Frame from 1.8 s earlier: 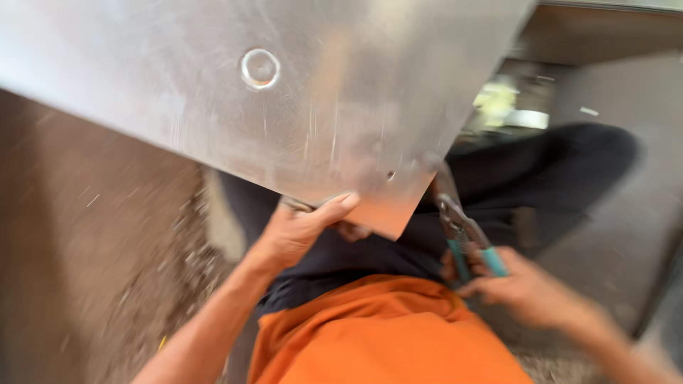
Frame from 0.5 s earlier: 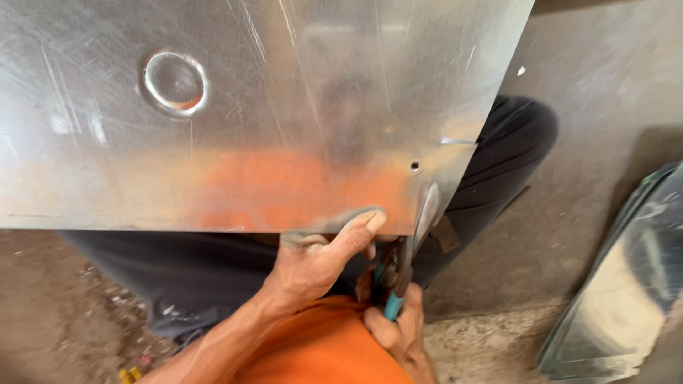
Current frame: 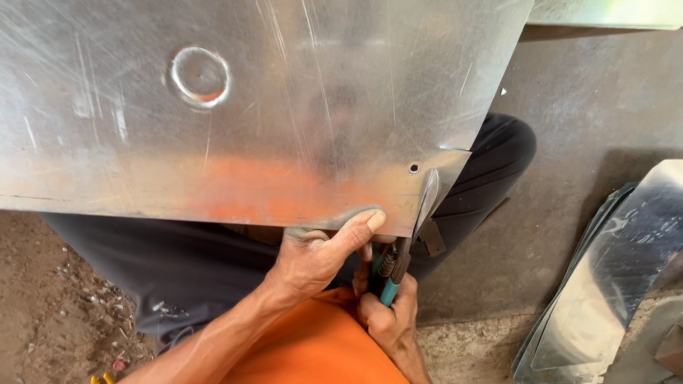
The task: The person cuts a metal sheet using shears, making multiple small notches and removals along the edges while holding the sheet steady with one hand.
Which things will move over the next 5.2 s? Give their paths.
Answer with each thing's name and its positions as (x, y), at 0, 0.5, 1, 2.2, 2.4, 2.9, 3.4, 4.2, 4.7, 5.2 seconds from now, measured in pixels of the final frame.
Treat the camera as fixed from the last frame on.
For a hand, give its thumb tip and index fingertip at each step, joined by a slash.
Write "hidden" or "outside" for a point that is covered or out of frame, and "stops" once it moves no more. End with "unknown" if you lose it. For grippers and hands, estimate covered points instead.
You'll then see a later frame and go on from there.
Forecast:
large metal sheet: (256, 107) (224, 96) (216, 87) (289, 69) (355, 83) (375, 92) (300, 103) (63, 209) (73, 200) (85, 199)
teal-handled metal shears: (403, 251) (446, 238) (438, 261) (466, 264) (467, 258) (472, 246) (441, 278) (294, 281) (290, 289) (283, 282)
narrow metal offcut strip: hidden hidden hidden hidden hidden hidden hidden (125, 324) (147, 321) (144, 328)
left hand: (373, 226)/(378, 221) (375, 239)/(378, 222) (434, 152)/(427, 136) (435, 196)/(432, 186) (484, 210)/(480, 199) (484, 207)/(483, 196) (479, 226)/(470, 217) (146, 335)/(130, 281) (150, 339)/(152, 271) (153, 341)/(164, 296)
right hand: (371, 300)/(362, 279) (432, 284)/(431, 273) (411, 304)/(409, 297) (429, 314)/(416, 272) (429, 316)/(414, 270) (435, 290)/(424, 279) (404, 320)/(395, 304) (341, 350)/(304, 284) (318, 343)/(316, 320) (320, 330)/(313, 314)

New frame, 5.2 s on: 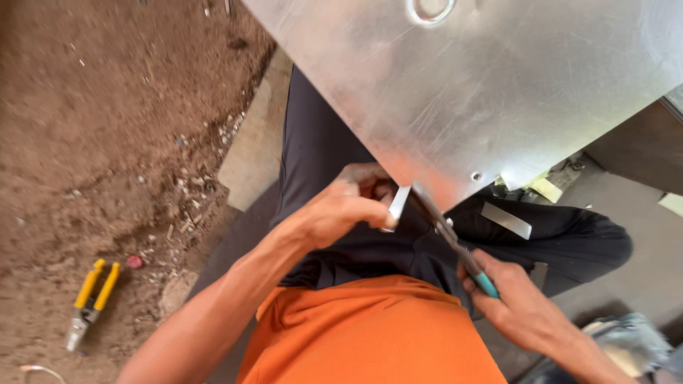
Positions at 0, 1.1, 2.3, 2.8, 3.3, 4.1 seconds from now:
large metal sheet: (470, 80) (599, 129) (518, 100) (571, 109) (559, 103) (583, 108)
teal-handled metal shears: (451, 240) (534, 288) (514, 320) (526, 272) (523, 265) (538, 263)
narrow metal offcut strip: (397, 206) (487, 222) hidden hidden hidden hidden
left hand: (403, 220)/(411, 191) (588, 244)/(587, 237) (453, 118)/(451, 120) (545, 187)/(542, 196) (532, 186)/(526, 189) (580, 217)/(574, 210)
right hand: (478, 295)/(470, 280) (510, 326)/(498, 306) (476, 335)/(470, 323) (531, 328)/(504, 289) (538, 319)/(518, 296) (504, 295)/(492, 267)

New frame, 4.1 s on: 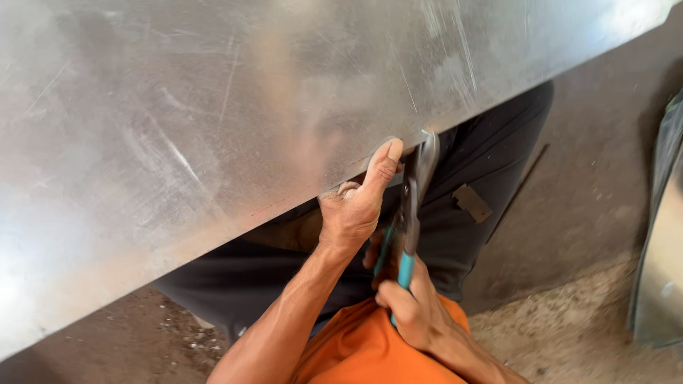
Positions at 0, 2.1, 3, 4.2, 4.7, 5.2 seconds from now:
large metal sheet: (245, 112) (112, 197) (97, 238) (149, 226) (140, 201) (115, 202)
teal-handled metal shears: (409, 219) (417, 213) (299, 231) (404, 184) (426, 256) (410, 281)
left hand: (391, 158)/(391, 146) (233, 200)/(237, 178) (158, 275)/(164, 258) (308, 183)/(321, 172) (341, 175)/(341, 153) (183, 325)/(165, 325)
right hand: (385, 290)/(371, 260) (425, 262)/(413, 254) (344, 264)/(346, 249) (457, 229)/(457, 205) (453, 290)/(471, 268) (318, 163)/(311, 158)

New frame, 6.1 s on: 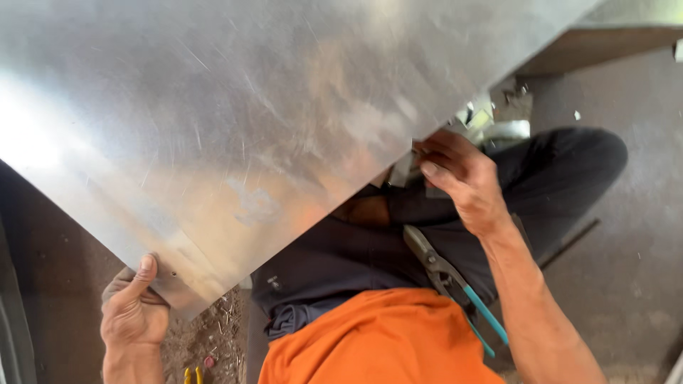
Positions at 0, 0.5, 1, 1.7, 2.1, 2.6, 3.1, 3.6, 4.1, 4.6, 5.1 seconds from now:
large metal sheet: (245, 112) (293, 107) (364, 89) (358, 70) (363, 80) (364, 88) (355, 90) (431, 110) (420, 111) (450, 120) (457, 131)
teal-handled metal shears: (446, 279) (446, 279) (446, 279) (446, 279) (446, 279) (446, 279) (446, 279) (446, 279) (446, 279) (446, 312) (531, 334)
small brown notched marking gauge: (518, 226) (518, 226) (551, 180) (470, 282) (532, 167) (505, 218) (525, 291) (584, 279) (568, 287) (500, 276) (500, 276)
left hand: (144, 262)/(144, 262) (235, 250)/(231, 253) (418, 211)/(421, 227) (426, 212)/(421, 203) (422, 212)/(417, 203) (422, 221)/(416, 202) (386, 210)/(388, 205) (495, 225)/(486, 236) (484, 237)/(471, 252) (488, 217)/(482, 219) (546, 252)/(535, 250)
right hand: (426, 163)/(423, 142) (532, 220)/(546, 211) (558, 198)/(574, 188) (548, 243)/(539, 221) (548, 173)/(557, 164) (533, 223)/(516, 212) (518, 296)/(534, 284) (589, 292)/(596, 284) (577, 296)/(574, 291) (478, 376)/(482, 347) (506, 380)/(492, 337)

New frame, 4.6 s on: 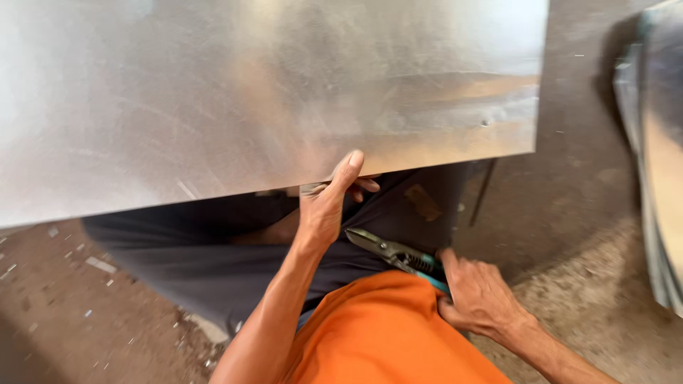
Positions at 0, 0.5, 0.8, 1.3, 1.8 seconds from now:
large metal sheet: (261, 96) (289, 98) (306, 104) (311, 110) (265, 132)
teal-handled metal shears: (403, 258) (473, 240) (456, 218) (457, 205) (461, 226)
left hand: (355, 163)/(363, 165) (436, 161)/(435, 161) (422, 166)/(421, 163) (420, 165)/(421, 163) (411, 174)/(408, 170)
right hand: (462, 297)/(457, 268) (471, 294)/(451, 259) (455, 276)/(434, 256) (458, 259)/(452, 253) (454, 284)/(457, 283)

